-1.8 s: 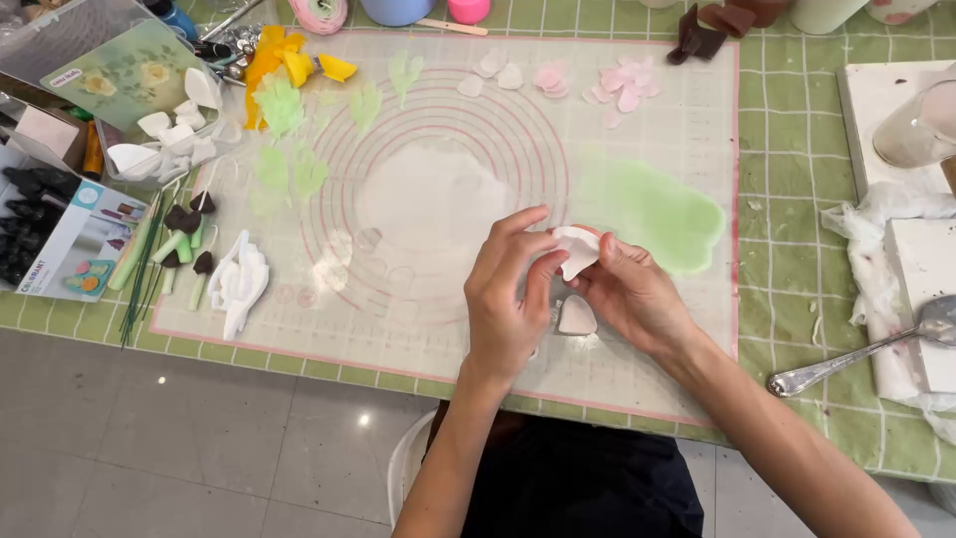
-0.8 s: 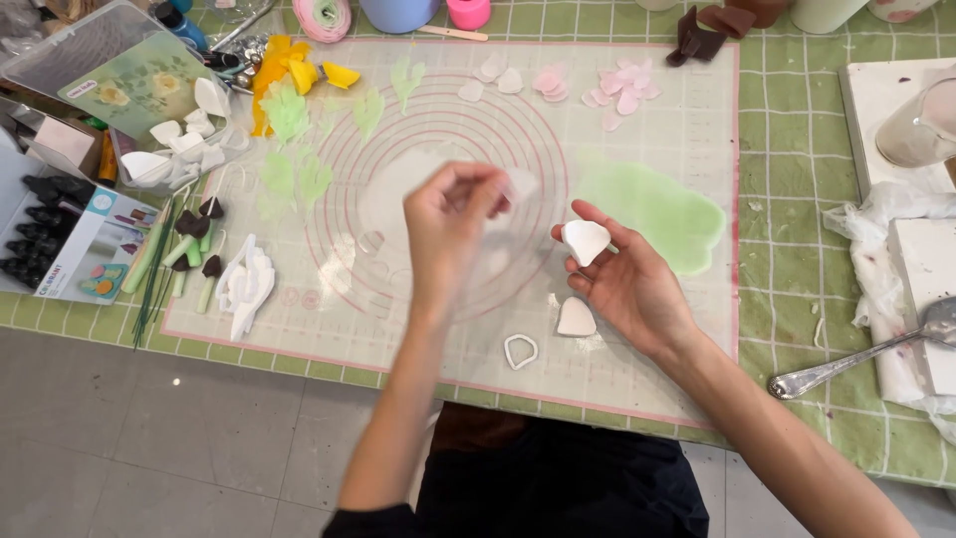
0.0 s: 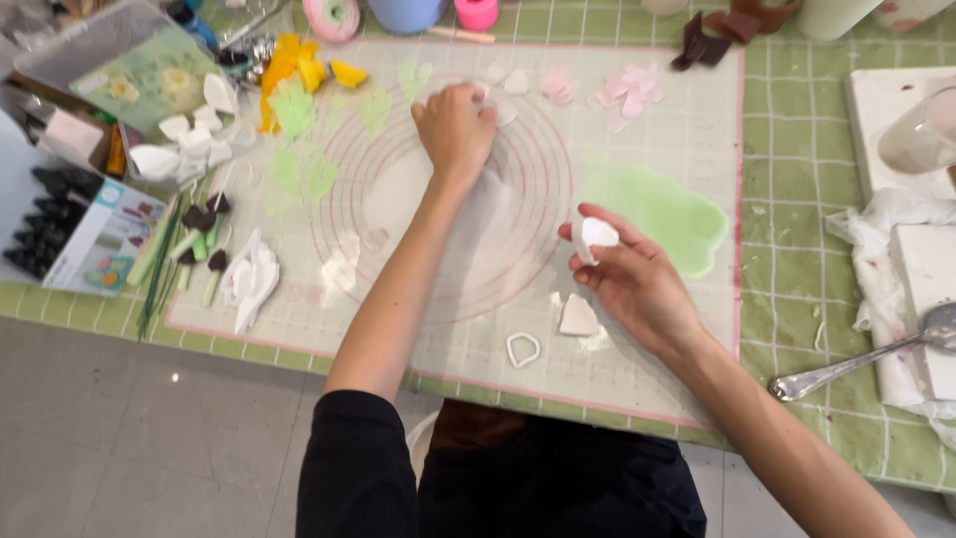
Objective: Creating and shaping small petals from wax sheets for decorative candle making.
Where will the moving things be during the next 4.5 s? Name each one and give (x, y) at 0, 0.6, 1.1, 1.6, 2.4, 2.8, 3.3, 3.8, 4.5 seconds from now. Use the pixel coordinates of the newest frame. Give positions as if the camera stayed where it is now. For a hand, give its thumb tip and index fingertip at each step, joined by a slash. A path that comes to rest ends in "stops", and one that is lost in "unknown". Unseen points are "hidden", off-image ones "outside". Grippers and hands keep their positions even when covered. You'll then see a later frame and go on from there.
white concave petal mold half: (595, 238) (614, 275) (542, 311) (494, 310) hidden hidden hidden hidden hidden
white petal outline cutter: (523, 350) (513, 367) (427, 318) (435, 318) (429, 310) (429, 311) (432, 322) (439, 320) (413, 311)
left hand: (488, 110)/(481, 98) (525, 402)/(525, 349) (449, 337)/(423, 285) (453, 342)/(430, 292) (441, 327)/(428, 303) (440, 325)/(430, 310) (443, 338)/(441, 299) (446, 336)/(450, 316) (422, 306)/(412, 285)
right hand: (600, 251)/(580, 210) (613, 242)/(608, 253) (502, 329)/(493, 306) (458, 329)/(451, 303) (449, 326)/(453, 306) (449, 322)/(451, 307) (493, 382)/(481, 349) (497, 387)/(481, 357) (492, 380)/(484, 347)

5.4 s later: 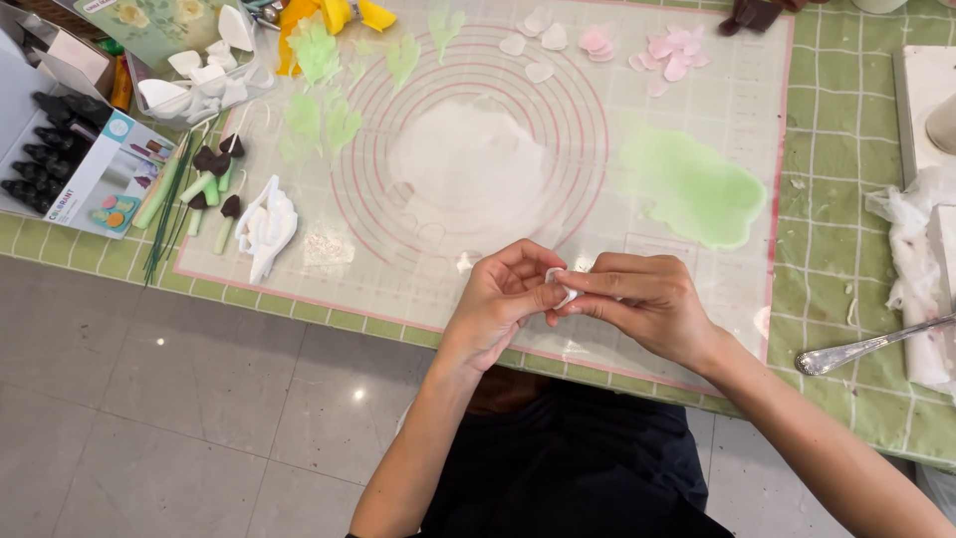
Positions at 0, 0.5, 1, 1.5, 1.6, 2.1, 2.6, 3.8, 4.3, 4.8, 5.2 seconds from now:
white concave petal mold half: hidden hidden (620, 282) (612, 281) (622, 279) (639, 280) (617, 245) (615, 250) (634, 229) (646, 221) (640, 219)
white convex petal mold half: hidden hidden hidden hidden hidden (608, 288) (608, 288) (608, 288) (608, 288) (602, 251) (641, 218)
white petal outline cutter: (562, 288) (556, 297) (548, 290) (554, 292) (542, 289) (555, 303) (565, 303) stops
thin white wax petal: (562, 288) (557, 296) (549, 288) (562, 285) (564, 280) (589, 250) (582, 252) (616, 246) (632, 229) (645, 220) hidden
left hand: (561, 288)/(556, 268) (562, 296)/(557, 280) (557, 283)/(542, 274) (558, 282)/(553, 280) (551, 282)/(551, 269) (551, 294)/(561, 274) (571, 248)/(569, 243) (615, 247)/(603, 231) (602, 224)/(600, 216) (605, 287)/(621, 231) (656, 243)/(636, 176)
right hand: (573, 311)/(557, 271) (571, 318)/(554, 281) (578, 297)/(567, 273) (575, 290)/(563, 281) (579, 284)/(570, 282) (605, 255)/(592, 260) (649, 224)/(601, 189) (640, 226)/(597, 200) (665, 208)/(621, 190) (687, 199)/(636, 180) (681, 196)/(624, 185)

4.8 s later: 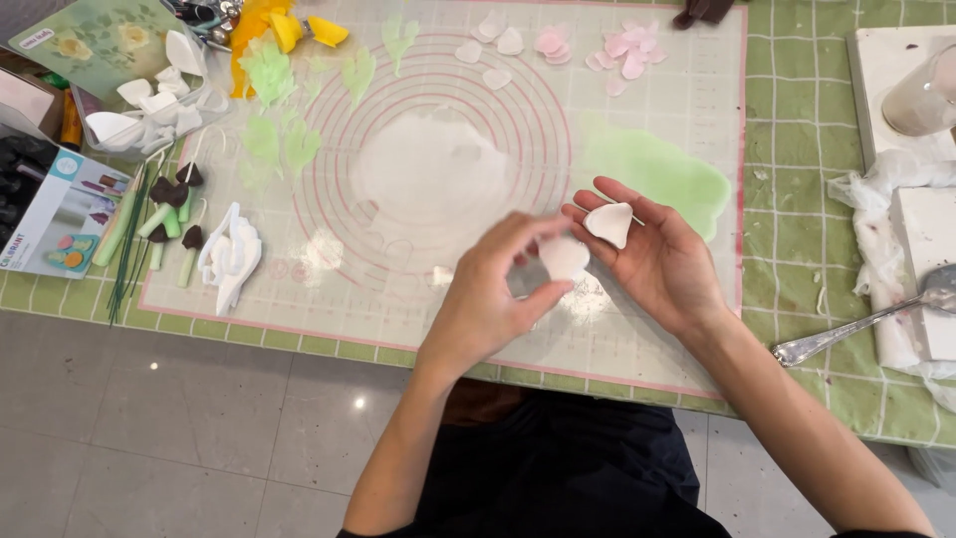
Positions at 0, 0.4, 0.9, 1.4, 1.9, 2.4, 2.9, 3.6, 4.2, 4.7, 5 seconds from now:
white concave petal mold half: (609, 223) (603, 221) (613, 214) (588, 219) (609, 222) (613, 222) (603, 212) (600, 230) (616, 224) (608, 244) (613, 249)
white convex petal mold half: (563, 259) (597, 224) (610, 218) (588, 231) (608, 232) (611, 232) (600, 224) (589, 236) (563, 275) (576, 299) (576, 299)
thin white wax petal: (608, 223) hidden hidden hidden hidden hidden hidden hidden (611, 225) (605, 245) (612, 250)
left hand: (570, 294)/(581, 237) (618, 246)/(589, 182) (624, 257)/(586, 189) (585, 238)/(576, 214) (603, 233)/(596, 220) (607, 231)/(599, 222) (596, 221)/(589, 211) (589, 235)/(582, 212) (582, 273)/(567, 255) (585, 238)/(577, 215) (599, 246)/(606, 221)
right hand: (647, 199)/(597, 183) (641, 196)/(585, 188) (622, 218)/(610, 171) (598, 246)/(587, 205) (618, 233)/(610, 214) (624, 234)/(611, 216) (620, 236)/(604, 197) (602, 252)/(590, 201) (657, 231)/(601, 200) (648, 232)/(591, 225) (646, 239)/(593, 229)

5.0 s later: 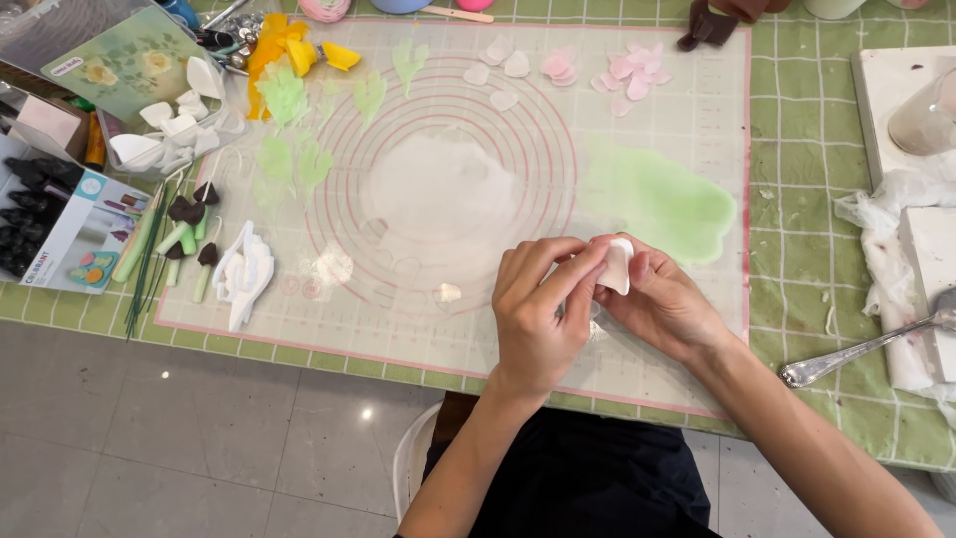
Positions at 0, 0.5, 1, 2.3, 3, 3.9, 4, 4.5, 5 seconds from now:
white concave petal mold half: (615, 265) (606, 266) (605, 265) (621, 265) (597, 298) (512, 273) hidden hidden hidden
white petal outline cutter: (525, 332) (525, 332) (525, 332) (525, 332) (443, 308) (444, 290) (444, 289) (451, 284) (455, 281)
thin white wax petal: (614, 266) (603, 267) (601, 266) (448, 101) stops
left hand: (600, 262)/(606, 238) (585, 255)/(586, 256) (594, 256)/(586, 234) (528, 289)/(526, 273) (470, 319)/(441, 255) (475, 306)/(457, 253) (476, 305)/(457, 253) (470, 297)/(464, 282) (471, 293)/(463, 288)
right hand: (647, 255)/(596, 244) (640, 255)/(585, 249) (642, 250)/(580, 249) (637, 236)/(614, 242) (552, 305)/(552, 299) (483, 297)/(465, 275) (484, 298)/(472, 281) (484, 289)/(487, 285) (486, 292)/(491, 285)

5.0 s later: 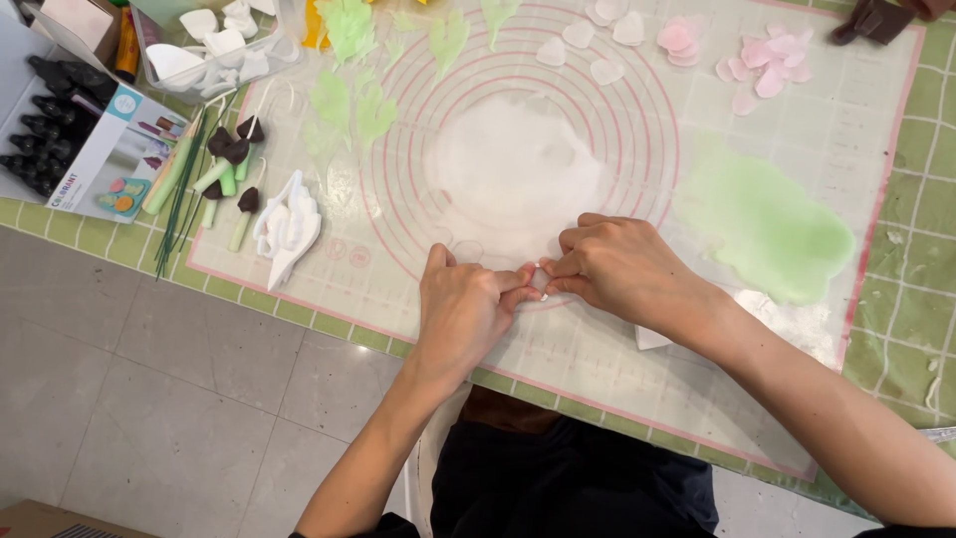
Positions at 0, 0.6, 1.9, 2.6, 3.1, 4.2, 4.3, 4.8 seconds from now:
white petal outline cutter: (541, 281) (537, 284) (549, 293) (543, 307) (557, 274) (655, 326) (662, 321) (669, 317)
thin white wax petal: hidden hidden hidden hidden (549, 264) (641, 314) (645, 308) (653, 297)
left hand: (541, 285)/(531, 278) (537, 287)/(531, 278) (537, 299)/(546, 278) (535, 307)/(554, 278) (559, 277)/(563, 248) (652, 312)/(668, 297) (656, 312)/(670, 295) (643, 298)/(639, 284)
right hand: (554, 285)/(559, 277) (555, 291)/(558, 282) (590, 346)/(587, 329) (588, 346)/(584, 329) (589, 336)/(582, 291) (659, 330)/(658, 301) (663, 326)/(660, 291) (671, 298)/(659, 293)

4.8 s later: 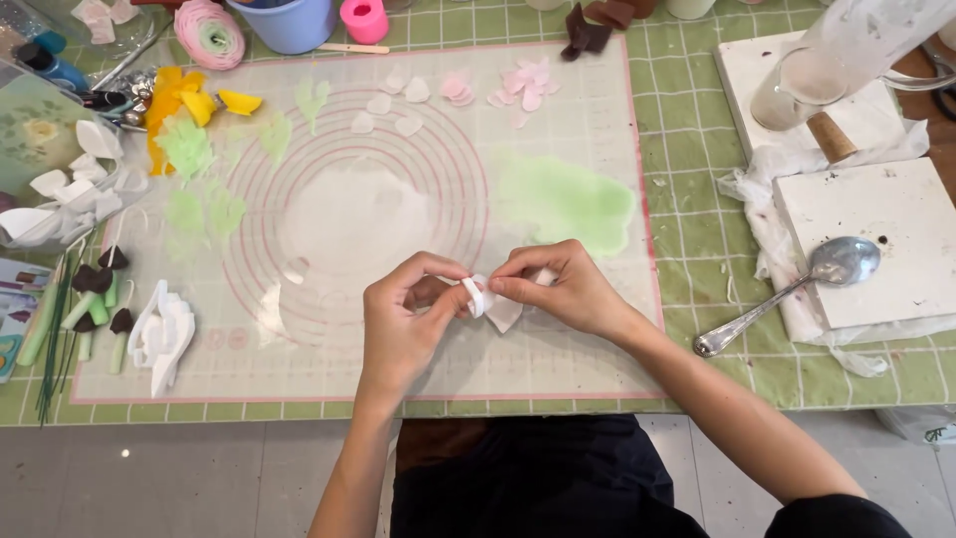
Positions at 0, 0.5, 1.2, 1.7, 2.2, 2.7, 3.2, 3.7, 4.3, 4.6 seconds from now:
white concave petal mold half: (545, 276) (541, 282) (524, 260) (504, 251) (500, 257) (500, 258) (497, 260) (513, 246) (518, 250) (522, 247)
white convex petal mold half: (503, 314) (503, 314) (503, 314) (503, 314) (503, 314) (503, 314) (503, 314) (503, 320) (507, 257) (516, 257)
white petal outline cutter: (474, 296) (474, 346) (474, 346) (474, 346) (474, 346) (474, 346) (474, 346) hidden hidden hidden
thin white wax petal: (484, 290) (494, 260) (469, 269) (497, 250) (496, 257) (495, 258) (493, 262) (511, 246) hidden hidden
left hand: (471, 292)/(465, 282) (463, 329)/(475, 315) (463, 277)/(456, 276) (497, 265)/(491, 261) (494, 260)/(483, 260) (481, 265)/(482, 259) (489, 252)/(483, 253) (512, 345)/(497, 305) (519, 276)/(498, 242) (524, 279)/(503, 240)
right hand: (501, 287)/(493, 286) (512, 263)/(506, 272) (543, 234)/(512, 230) (523, 244)/(485, 226) (514, 257)/(482, 234) (515, 260)/(485, 236) (517, 253)/(485, 236) (537, 234)/(509, 224) (542, 228)/(502, 228) (528, 245)/(503, 229)

